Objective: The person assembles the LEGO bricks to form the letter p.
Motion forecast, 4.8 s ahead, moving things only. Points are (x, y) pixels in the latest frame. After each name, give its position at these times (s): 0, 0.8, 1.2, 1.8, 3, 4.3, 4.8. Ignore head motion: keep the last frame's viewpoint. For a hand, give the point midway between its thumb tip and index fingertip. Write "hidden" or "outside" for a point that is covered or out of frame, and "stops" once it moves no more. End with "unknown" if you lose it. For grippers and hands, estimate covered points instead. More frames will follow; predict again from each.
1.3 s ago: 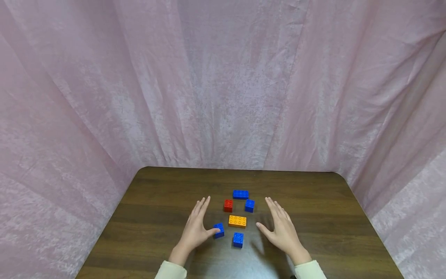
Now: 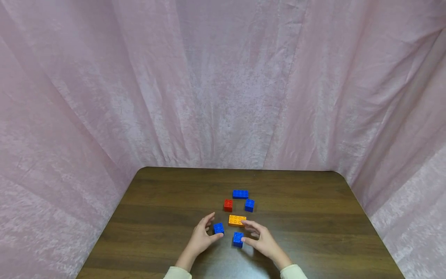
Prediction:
blue square brick: (219, 229) (219, 229) (219, 230) (219, 229) (217, 228) (228, 231) (232, 232)
left hand: (217, 223) (217, 227) (217, 228) (216, 230) (213, 228) (225, 230) (228, 231)

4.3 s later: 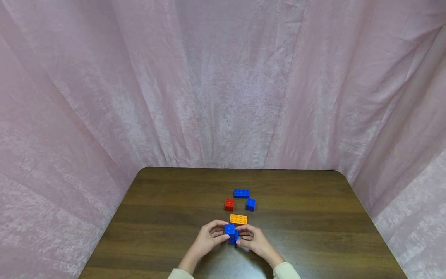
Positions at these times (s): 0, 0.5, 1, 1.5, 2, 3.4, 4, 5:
right hand: (234, 234) (234, 233) (235, 234) (235, 234) (235, 234) (235, 233) (243, 218) (236, 218)

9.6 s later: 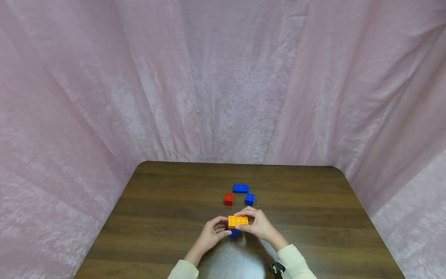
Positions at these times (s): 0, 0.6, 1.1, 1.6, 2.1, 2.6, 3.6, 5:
right hand: (233, 220) (233, 220) (233, 221) (235, 220) (236, 218) (242, 212) (239, 195) (227, 196)

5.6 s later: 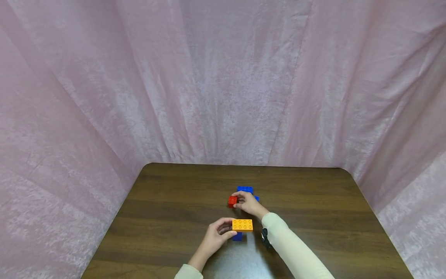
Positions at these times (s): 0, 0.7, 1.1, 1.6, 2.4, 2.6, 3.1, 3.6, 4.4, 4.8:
red square brick: (233, 201) (232, 199) (235, 198) (236, 199) (238, 205) (239, 207) (240, 212) (239, 217) stops
right hand: (231, 200) (231, 198) (233, 196) (235, 197) (238, 202) (238, 204) (239, 210) (238, 215) stops

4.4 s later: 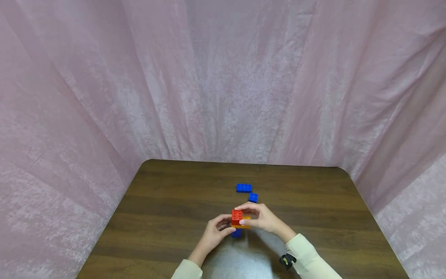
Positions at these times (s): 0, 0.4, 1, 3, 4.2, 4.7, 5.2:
right hand: (236, 215) (236, 214) (236, 215) (236, 214) (254, 190) (252, 195) (251, 197)

